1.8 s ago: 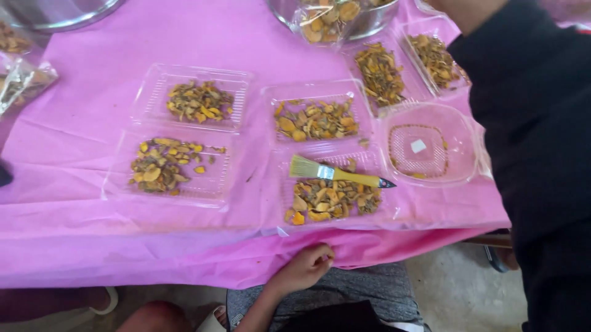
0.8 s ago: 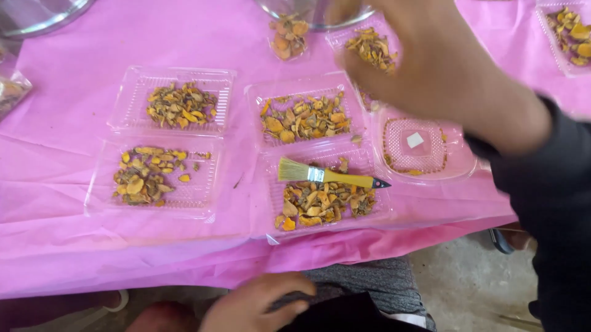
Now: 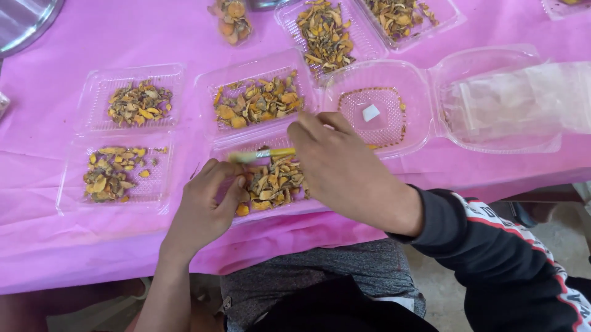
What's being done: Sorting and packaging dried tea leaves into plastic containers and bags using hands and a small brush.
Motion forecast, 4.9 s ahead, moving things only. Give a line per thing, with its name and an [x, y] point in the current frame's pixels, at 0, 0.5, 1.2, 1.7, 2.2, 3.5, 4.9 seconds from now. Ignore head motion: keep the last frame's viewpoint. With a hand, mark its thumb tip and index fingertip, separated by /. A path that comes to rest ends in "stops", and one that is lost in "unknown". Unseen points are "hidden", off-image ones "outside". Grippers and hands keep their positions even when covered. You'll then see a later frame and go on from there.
yellow-handled paintbrush: [281, 152] [377, 148] [303, 191] [269, 192] [277, 147] [287, 201] [289, 181]
irregular orange dried slice: hidden hidden hidden hidden [252, 166] [239, 150] [242, 154]
left hand: [240, 181]/[245, 179] [239, 181]/[249, 173] [238, 185]/[248, 178] [242, 187]/[247, 176] [242, 182]/[254, 169] [235, 164]/[236, 168] [240, 166]/[242, 171]
right hand: [310, 158]/[311, 161] [373, 170]/[379, 142] [299, 191]/[277, 185] [268, 187]/[258, 183] [256, 161]/[255, 159] [309, 227]/[291, 199] [307, 213]/[289, 182]

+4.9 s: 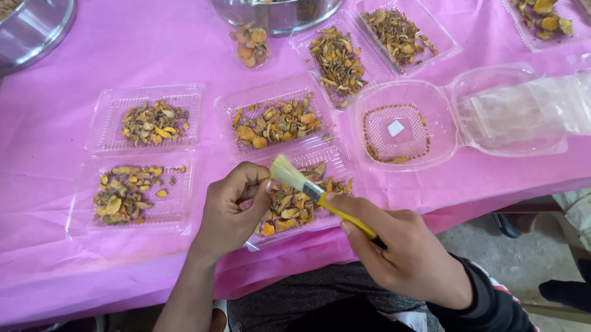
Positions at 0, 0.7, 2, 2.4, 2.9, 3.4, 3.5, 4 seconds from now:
yellow-handled paintbrush: [324, 199] [275, 137] [311, 210] [305, 211] [278, 172] [404, 109] [392, 125] [314, 156]
irregular orange dried slice: [274, 173] [273, 180] [262, 180] [265, 185] [270, 192] [380, 133] [380, 133] [376, 137]
left hand: [272, 186]/[274, 191] [268, 192]/[271, 176] [257, 185]/[261, 192] [261, 186]/[264, 191] [266, 202]/[275, 196] [265, 185]/[268, 176] stops
right hand: [347, 230]/[330, 200] [285, 182]/[276, 178] [331, 235]/[313, 214] [327, 246]/[311, 217] [274, 200]/[272, 178] [385, 117]/[393, 121] [381, 135]/[374, 133] [339, 195]/[316, 204]

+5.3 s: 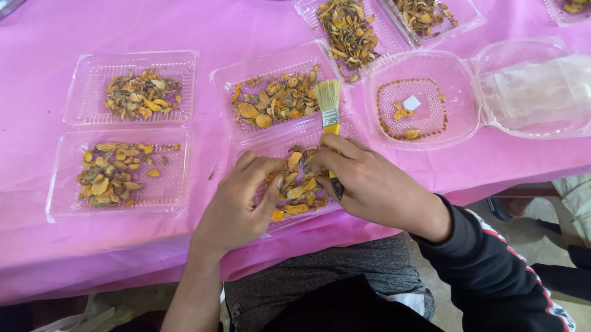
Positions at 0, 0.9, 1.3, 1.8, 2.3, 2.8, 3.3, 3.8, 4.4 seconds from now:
yellow-handled paintbrush: [331, 132] [311, 135] [345, 176] [330, 190] [322, 160] [290, 149] [331, 184] [309, 143] [408, 95]
broad golden dried slice: hidden [281, 169] [273, 162] [268, 159] [272, 166] [276, 173] [267, 163] [282, 174] [436, 107]
left hand: [283, 181]/[287, 171] [272, 182]/[277, 180] [262, 168]/[257, 186] [258, 167]/[256, 185] [255, 171]/[261, 186] [260, 184]/[272, 176] [256, 175]/[257, 183] [267, 185]/[274, 183] [268, 165]/[264, 154]
right hand: [335, 180]/[320, 179] [293, 167]/[294, 163] [383, 228]/[341, 199] [351, 219]/[326, 205] [329, 201]/[305, 191] [296, 176]/[279, 165] [346, 200]/[327, 187] [306, 178]/[291, 155] [395, 129]/[367, 121]

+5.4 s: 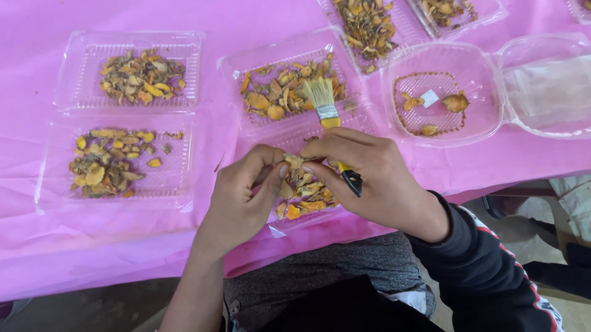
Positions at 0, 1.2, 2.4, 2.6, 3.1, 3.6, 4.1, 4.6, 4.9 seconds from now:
yellow-handled paintbrush: [331, 126] [330, 198] [397, 122] [388, 184] [394, 172] [387, 134] [488, 68] [316, 132] [316, 134]
round tan dried slice: [295, 162] [260, 155] [306, 131] [301, 134] [288, 141] [308, 156] [435, 94] [438, 116] [438, 116]
left hand: [287, 170]/[291, 169] [267, 165]/[259, 183] [302, 145]/[303, 159] [293, 148]/[294, 163] [295, 154]/[296, 167] [307, 168]/[304, 186] [274, 173]/[275, 162] [275, 174]/[281, 168] [275, 177]/[284, 165]
right hand: [307, 165]/[304, 156] [357, 232]/[333, 210] [385, 135]/[379, 133] [416, 208]/[391, 174] [414, 188]/[387, 165] [373, 178]/[357, 150] [452, 91]/[452, 100] [332, 175]/[322, 181] [319, 179]/[320, 185]

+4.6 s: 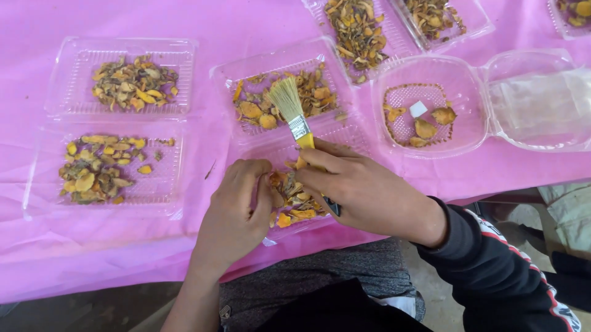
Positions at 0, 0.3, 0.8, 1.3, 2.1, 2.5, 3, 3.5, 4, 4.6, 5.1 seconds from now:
yellow-handled paintbrush: [306, 142] [305, 145] [347, 128] [376, 139] [343, 170] [363, 164] [386, 194] [477, 109] [339, 128] [330, 140] [341, 149]
narrow brown dried slice: hidden hidden [301, 176] [283, 176] [301, 194] [302, 188] [291, 184] [427, 119] [412, 116] stops
left hand: [265, 182]/[272, 176] [266, 185]/[275, 174] [303, 190]/[305, 177] [289, 178]/[286, 191] [302, 199]/[300, 211] [300, 202]/[291, 216] [288, 199]/[285, 209] [267, 180]/[269, 171] [265, 176]/[262, 162] [276, 190]/[283, 182] [287, 171]/[289, 188]
right hand: [321, 185]/[311, 190] [308, 189]/[309, 194] [329, 181]/[330, 180] [380, 187]/[357, 145] [328, 202]/[324, 194] [348, 198]/[342, 183] [412, 230]/[375, 214] [446, 119]/[452, 124] [336, 173]/[307, 154] [316, 172]/[308, 163] [327, 188]/[313, 165]

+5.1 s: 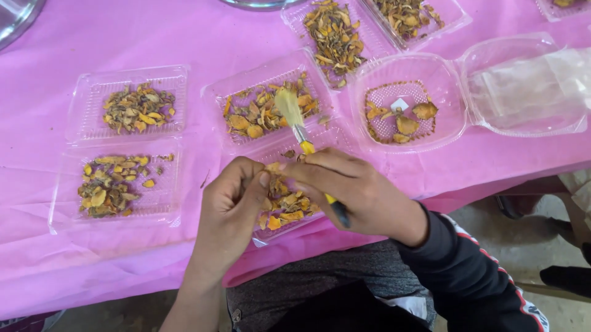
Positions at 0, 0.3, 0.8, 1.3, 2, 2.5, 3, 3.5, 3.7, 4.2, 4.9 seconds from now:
yellow-handled paintbrush: [309, 151] [327, 194] [339, 156] [303, 139] [296, 158] [308, 151] [304, 145] [312, 202] [330, 200] [314, 156] [402, 89]
pale yellow dried slice: hidden hidden hidden hidden hidden [284, 191] [269, 180] [264, 173] [262, 170] [290, 180] hidden
left hand: [267, 175]/[269, 191] [264, 174]/[266, 192] [251, 177]/[249, 198] [272, 194]/[272, 205] [257, 188]/[260, 189] [274, 198]/[278, 186] [270, 188]/[272, 192] [262, 175]/[261, 188] [260, 174]/[251, 192] [295, 191]/[298, 191] [255, 181]/[260, 173]
right hand: [300, 188]/[283, 168] [351, 222]/[315, 197] [344, 192]/[319, 171] [284, 168]/[278, 162] [306, 202]/[285, 200] [294, 189]/[290, 186] [284, 174]/[278, 172] [338, 255]/[311, 214] [366, 248]/[332, 206] [299, 185]/[296, 170] [389, 116]/[392, 123]

